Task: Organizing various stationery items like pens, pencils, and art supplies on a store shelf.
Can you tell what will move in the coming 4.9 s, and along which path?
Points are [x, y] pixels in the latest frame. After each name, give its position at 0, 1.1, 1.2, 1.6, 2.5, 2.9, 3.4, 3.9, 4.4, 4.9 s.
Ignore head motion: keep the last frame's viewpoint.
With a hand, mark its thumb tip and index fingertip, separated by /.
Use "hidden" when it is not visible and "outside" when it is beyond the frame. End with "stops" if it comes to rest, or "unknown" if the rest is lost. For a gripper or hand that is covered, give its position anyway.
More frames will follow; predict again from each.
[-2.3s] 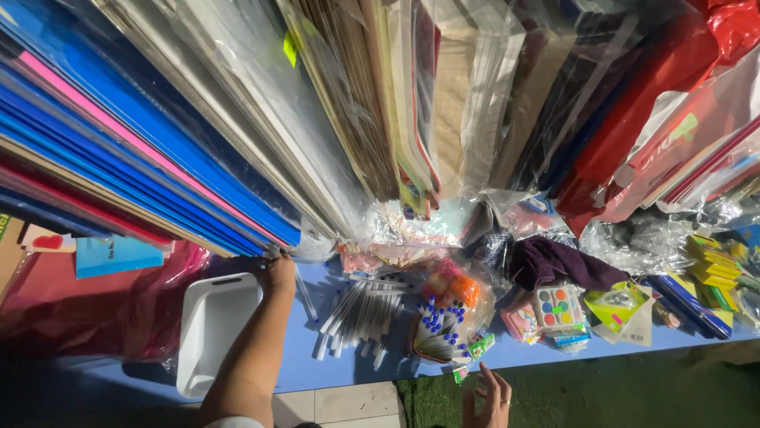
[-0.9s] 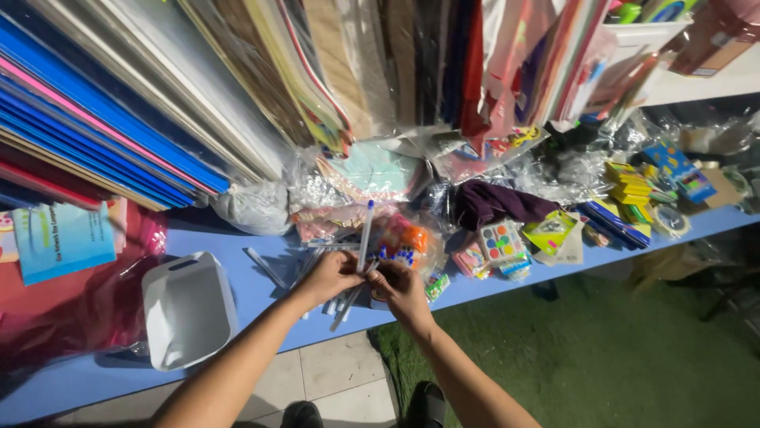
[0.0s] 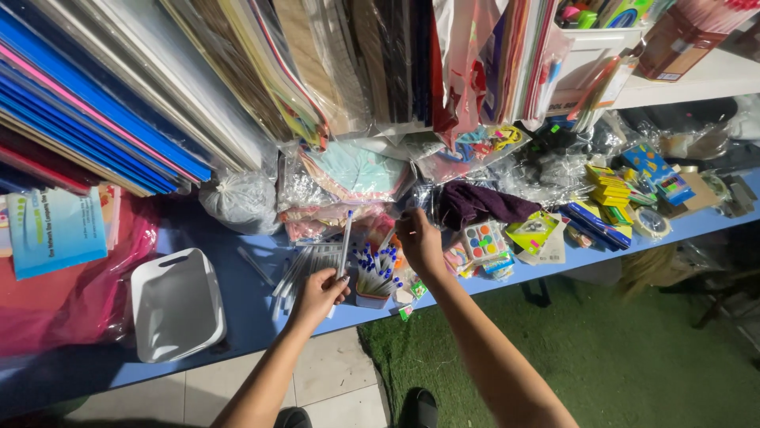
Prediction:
clear pen with blue cap: [344, 247] [358, 262] [360, 263] [369, 266] hidden hidden hidden hidden hidden hidden
clear ballpoint pen: [255, 266] [255, 266] [255, 266] [255, 266] [262, 265] [279, 269] [386, 275] [435, 280] hidden hidden
left hand: [346, 280]/[348, 278] [355, 295]/[358, 296] [356, 295]/[358, 297] [351, 294]/[353, 282] [275, 278]/[268, 281] [284, 284]/[282, 282] [370, 309]/[368, 297] [397, 303]/[355, 244] [370, 264]/[362, 241] [289, 277]/[279, 267]
right hand: [403, 220]/[408, 214] [383, 252]/[384, 242] [386, 255]/[384, 243] [379, 245]/[377, 230] [380, 289]/[375, 274] [390, 281]/[387, 272] [379, 278]/[377, 265] [433, 269]/[423, 259] [403, 291]/[399, 288] [353, 308]/[347, 299]

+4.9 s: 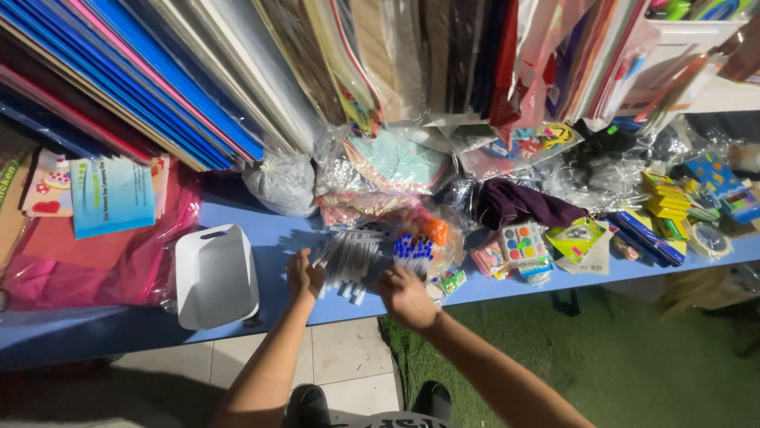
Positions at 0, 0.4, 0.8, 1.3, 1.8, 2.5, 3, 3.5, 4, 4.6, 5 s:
bunch of blue-capped pens: hidden hidden hidden hidden hidden [298, 254] [295, 260] [312, 259] [321, 265] [387, 258] [463, 248]
left hand: [318, 259]/[309, 248] [324, 264]/[306, 257] [321, 266]/[317, 262] [330, 271]/[303, 260] [341, 269]/[327, 269] [306, 262]/[297, 263] [310, 269]/[294, 269] [322, 274]/[309, 272] [334, 280]/[334, 279] [392, 282]/[394, 272] [437, 272]/[436, 247]
right hand: [381, 295]/[375, 286] [348, 306]/[360, 284] [343, 282]/[361, 274] [335, 294]/[337, 264] [344, 296]/[344, 264] [347, 296]/[351, 264] [345, 294]/[347, 266] [354, 298]/[352, 269] [347, 259]/[348, 237] [405, 245]/[391, 233] [464, 221]/[460, 241]

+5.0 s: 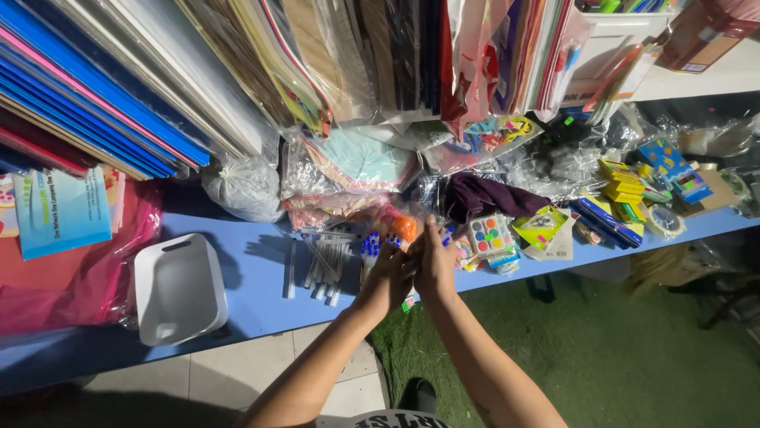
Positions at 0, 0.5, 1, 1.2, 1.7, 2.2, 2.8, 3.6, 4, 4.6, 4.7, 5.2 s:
bunch of blue-capped pens: [432, 246] [410, 250] [384, 250] hidden hidden hidden hidden hidden hidden hidden hidden hidden
small bunch of blue-capped pens: hidden hidden hidden hidden hidden hidden hidden [307, 251] [309, 251] [378, 246] [390, 251] [388, 255]
left hand: [409, 271]/[407, 247] [377, 298]/[350, 247] [392, 276]/[367, 232] [398, 281]/[378, 231] [384, 273]/[364, 232] [385, 285]/[366, 237] [311, 259]/[297, 248] [309, 257]/[304, 253] [314, 264]/[306, 263] [370, 268]/[379, 258] [386, 272]/[393, 260] [384, 279]/[369, 244]
right hand: [432, 219]/[429, 239] [406, 223]/[404, 228] [361, 254]/[386, 231] [374, 269]/[410, 226] [366, 286]/[401, 226] [369, 265]/[385, 232] [376, 264]/[385, 238] [377, 264]/[384, 237] [377, 266]/[386, 238] [387, 248]/[391, 224] [389, 255]/[388, 233] [397, 264]/[398, 255]

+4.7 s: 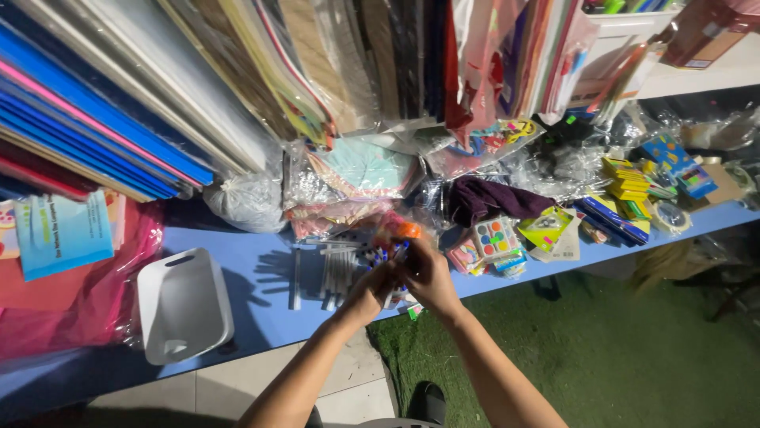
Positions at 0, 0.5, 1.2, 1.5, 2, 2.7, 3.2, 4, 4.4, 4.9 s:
pile of clear pens: [338, 272] [338, 272] [338, 272] [338, 272] [338, 272] [339, 275] [337, 272] [336, 261] [316, 273] [336, 284]
left hand: [393, 280]/[400, 268] [391, 288]/[375, 253] [381, 255]/[372, 244] [373, 248]/[380, 245] [362, 248]/[384, 240] [344, 261]/[343, 244] [339, 249]/[335, 245] [328, 257]/[319, 255] [327, 274]/[322, 266] [341, 288]/[340, 281]
right hand: [396, 264]/[395, 241] [404, 272]/[405, 263] [380, 287]/[427, 241] [374, 300]/[410, 238] [370, 288]/[405, 238] [381, 285]/[387, 250] [380, 283]/[386, 248] [382, 281]/[386, 246] [376, 273]/[384, 241] [355, 236]/[353, 227]

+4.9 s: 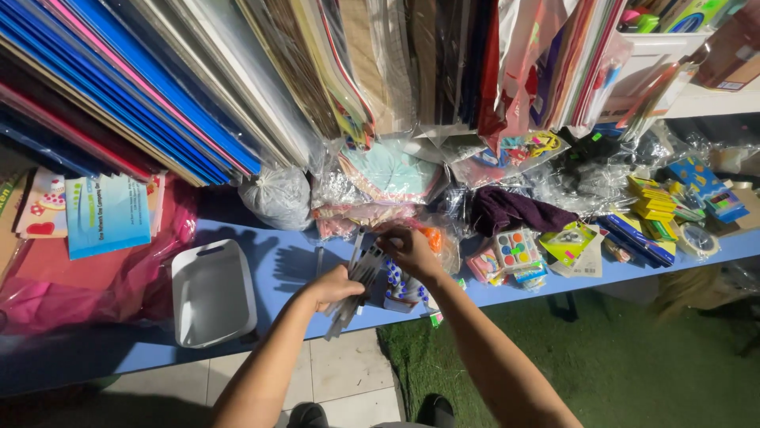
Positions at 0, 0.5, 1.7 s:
pile of clear pens: [356, 285] [370, 297] [376, 293]
clear ballpoint pen: [372, 256] [412, 226] hidden
left hand: [360, 291]/[358, 284] [371, 304]/[372, 294] [387, 285]/[388, 281]
right hand: [378, 240]/[376, 231] [435, 201]/[430, 207] [403, 305]/[424, 248]

